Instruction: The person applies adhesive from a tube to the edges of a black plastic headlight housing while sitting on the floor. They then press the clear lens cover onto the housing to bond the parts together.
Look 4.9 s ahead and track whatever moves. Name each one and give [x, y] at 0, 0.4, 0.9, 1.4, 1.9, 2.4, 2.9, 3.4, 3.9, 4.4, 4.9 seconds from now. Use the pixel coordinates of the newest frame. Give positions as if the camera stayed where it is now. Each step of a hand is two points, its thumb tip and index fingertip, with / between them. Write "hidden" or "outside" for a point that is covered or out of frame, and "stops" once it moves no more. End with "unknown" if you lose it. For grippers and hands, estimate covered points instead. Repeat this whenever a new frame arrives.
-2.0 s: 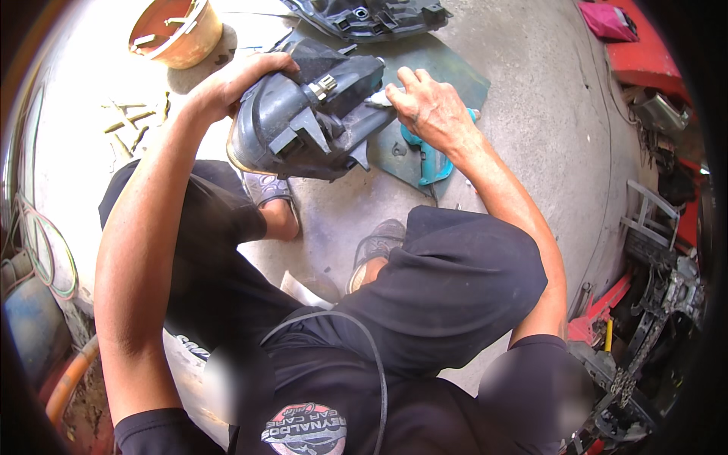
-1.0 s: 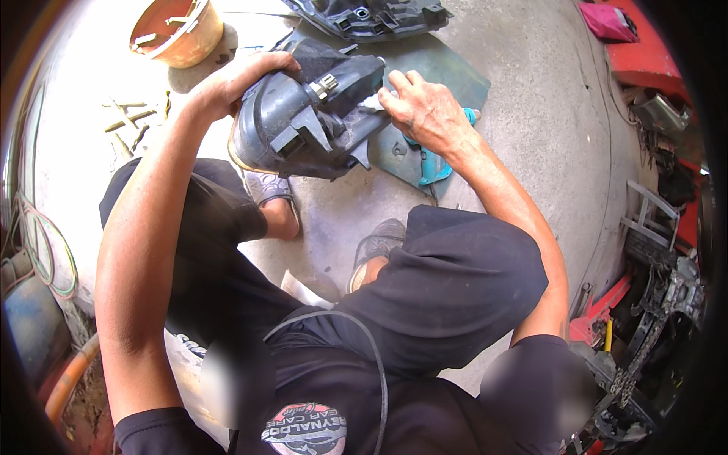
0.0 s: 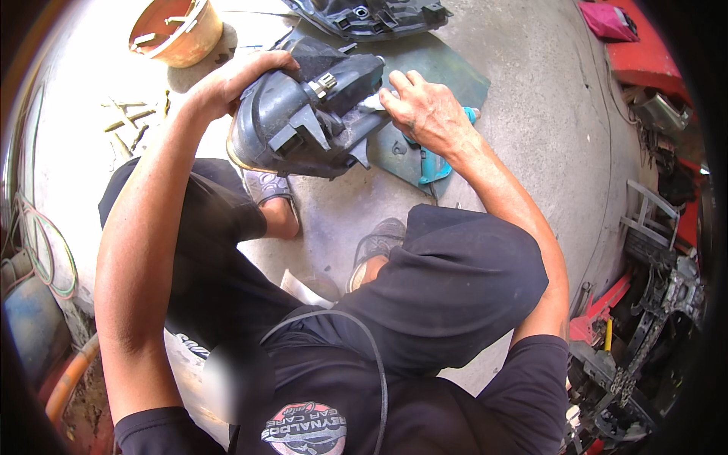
small white glue bottle: [373, 101] [379, 98] [378, 96] [376, 96] [374, 96] [382, 93] [386, 94] [386, 95] [456, 118] [464, 199] [470, 197]
left hand: [284, 57]/[292, 75] [283, 58]/[292, 74] [282, 58]/[293, 75] [284, 59]/[293, 74] [282, 61]/[293, 73] [279, 59]/[289, 74] [281, 59]/[290, 74] [283, 60]/[290, 75] [263, 67]/[269, 81] [243, 101]/[249, 99] [263, 111]/[261, 94]
right hand: [399, 110]/[391, 97] [404, 103]/[402, 96] [403, 101]/[402, 93] [401, 103]/[395, 91] [399, 104]/[392, 90] [407, 100]/[401, 88] [411, 100]/[409, 93] [408, 100]/[404, 89] [455, 135]/[468, 123] [465, 204]/[473, 205] [469, 212]/[478, 209]

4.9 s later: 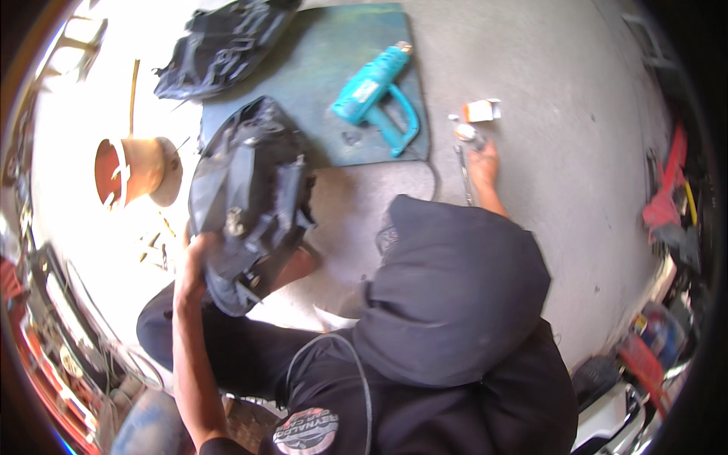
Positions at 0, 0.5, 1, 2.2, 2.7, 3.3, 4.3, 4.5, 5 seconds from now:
black headlight assembly with clear lens: [250, 202] [259, 217] [247, 232] [147, 244] [184, 214] [258, 219] [291, 231] [294, 233] [301, 216]
left hand: [210, 238]/[204, 212] [222, 249]/[224, 223] [209, 303]/[212, 254] [130, 296]/[69, 348] [191, 306]/[122, 262] [228, 296]/[203, 238] [247, 289]/[239, 244] [249, 288]/[242, 243] [255, 262]/[275, 257]
right hand: [472, 151]/[481, 142] [466, 131]/[472, 118] [345, 128]/[325, 126] outside [343, 27]/[295, 20] [342, 108]/[328, 112] [341, 132]/[351, 137] [342, 126]/[353, 135] [348, 113]/[358, 117]

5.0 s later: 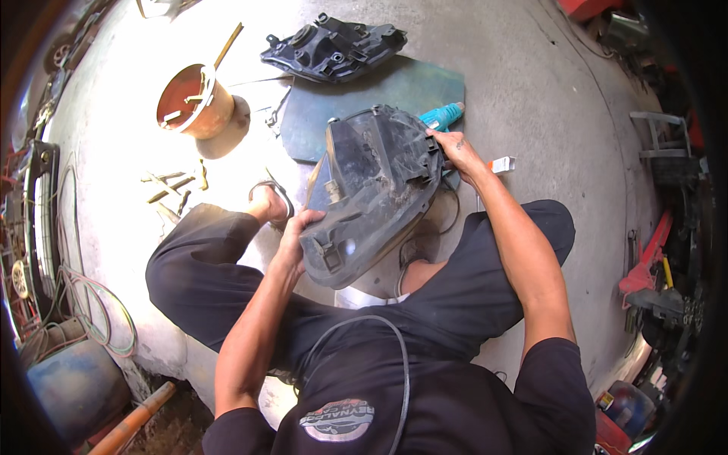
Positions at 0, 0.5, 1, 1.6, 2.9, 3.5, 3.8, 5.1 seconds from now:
black headlight assembly with clear lens: [370, 191] [365, 166] [365, 170] [376, 172] [361, 158] [371, 150] [364, 146] [341, 151]
left hand: [320, 209]/[336, 215] [333, 202]/[345, 198] [333, 206]/[347, 207] [337, 195]/[359, 206] [342, 153]/[331, 151] [350, 147]/[341, 145] [335, 149]/[339, 150] [299, 165]/[301, 164]
right hand: [428, 131]/[427, 141] [418, 128]/[416, 134] [400, 128]/[406, 131] [406, 135]/[413, 129] [385, 135]/[409, 118] [394, 133]/[418, 112] [371, 129]/[395, 97] [375, 150]/[379, 126]

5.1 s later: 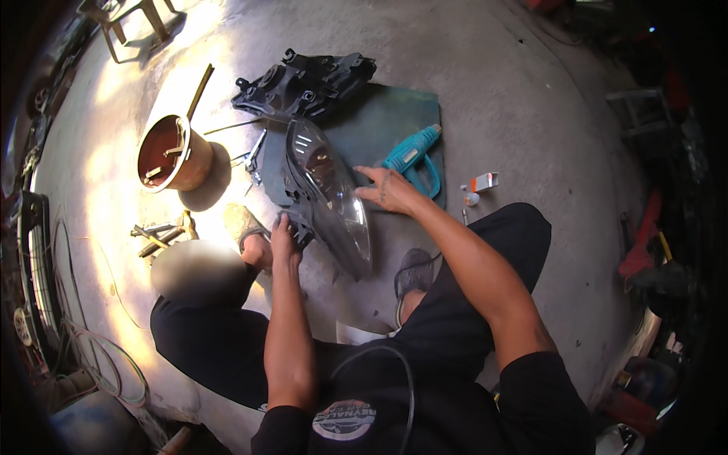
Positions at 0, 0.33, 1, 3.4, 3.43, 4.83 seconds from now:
black headlight assembly with clear lens: [324, 196] [318, 197] [316, 199] [322, 167] [323, 166] [316, 158]
left hand: [284, 213]/[287, 210] [280, 213]/[283, 211] [276, 218]/[283, 221] [298, 197]/[315, 197] [300, 193]/[317, 193] [304, 185]/[323, 184]
right hand: [357, 194]/[358, 167] [372, 196]/[371, 175] [403, 179]/[401, 161] [391, 131]/[392, 124] [400, 144]/[402, 139] [404, 197]/[400, 193]

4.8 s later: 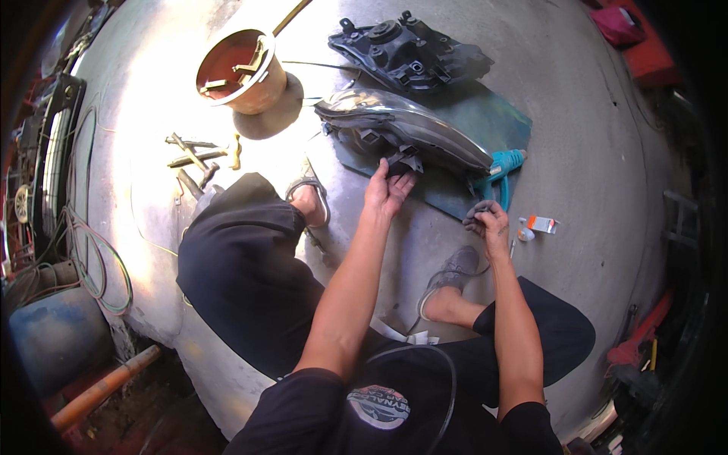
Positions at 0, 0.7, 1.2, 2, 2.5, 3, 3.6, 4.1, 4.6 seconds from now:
black headlight assembly with clear lens: [404, 134] [420, 164] [417, 190] [413, 171] [418, 158] [408, 168] [404, 174] [404, 170] [407, 164]
metal bar clamp: hidden [332, 101] [332, 101] [332, 101] [326, 98] [301, 101] [300, 107] [318, 95] [335, 90]
left hand: [383, 157]/[399, 161] [394, 184]/[399, 188] [388, 169]/[389, 177] [329, 124]/[317, 123] [312, 115]/[304, 108] [269, 122]/[277, 121] [283, 130]/[290, 129] [302, 129]/[294, 123] [325, 125]/[323, 125]
right hand: [478, 212]/[475, 205] [461, 173]/[464, 159] [441, 178]/[441, 161] [406, 149]/[406, 136] [402, 150]/[404, 136] [403, 152]/[403, 139] [419, 147]/[417, 136] [414, 143]/[413, 133] [415, 138]/[414, 130]

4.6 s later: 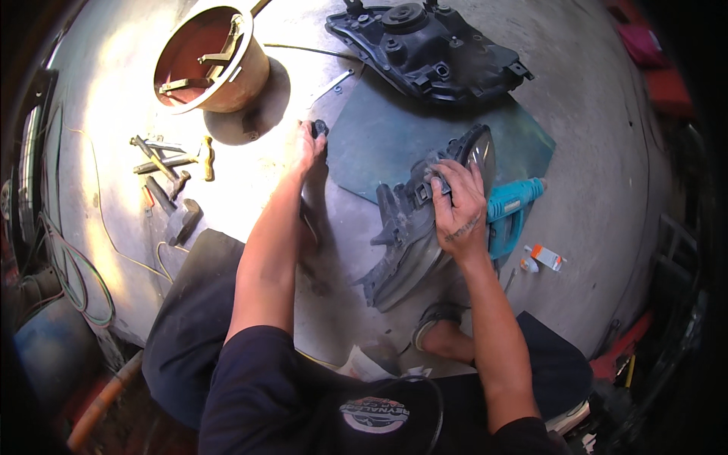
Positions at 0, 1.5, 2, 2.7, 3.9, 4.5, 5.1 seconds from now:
black headlight assembly with clear lens: [427, 216] [423, 236] [423, 251] [426, 236] [436, 239] [438, 223] [442, 222]
small black plastic bracket: [320, 129] [356, 236] [385, 240] [468, 251] [477, 247] [478, 230] [474, 231]
left hand: [320, 127]/[317, 127] [354, 238]/[358, 214] [368, 236]/[376, 219] [377, 239]/[381, 221] [396, 233]/[393, 216] [407, 251]/[397, 250] [394, 257]/[391, 256]
right hand: [441, 183]/[441, 169] [478, 225]/[486, 211] [399, 245]/[397, 221] [472, 254]/[471, 242] [478, 249]/[477, 244] [478, 232]/[477, 226] [474, 221]/[470, 215]

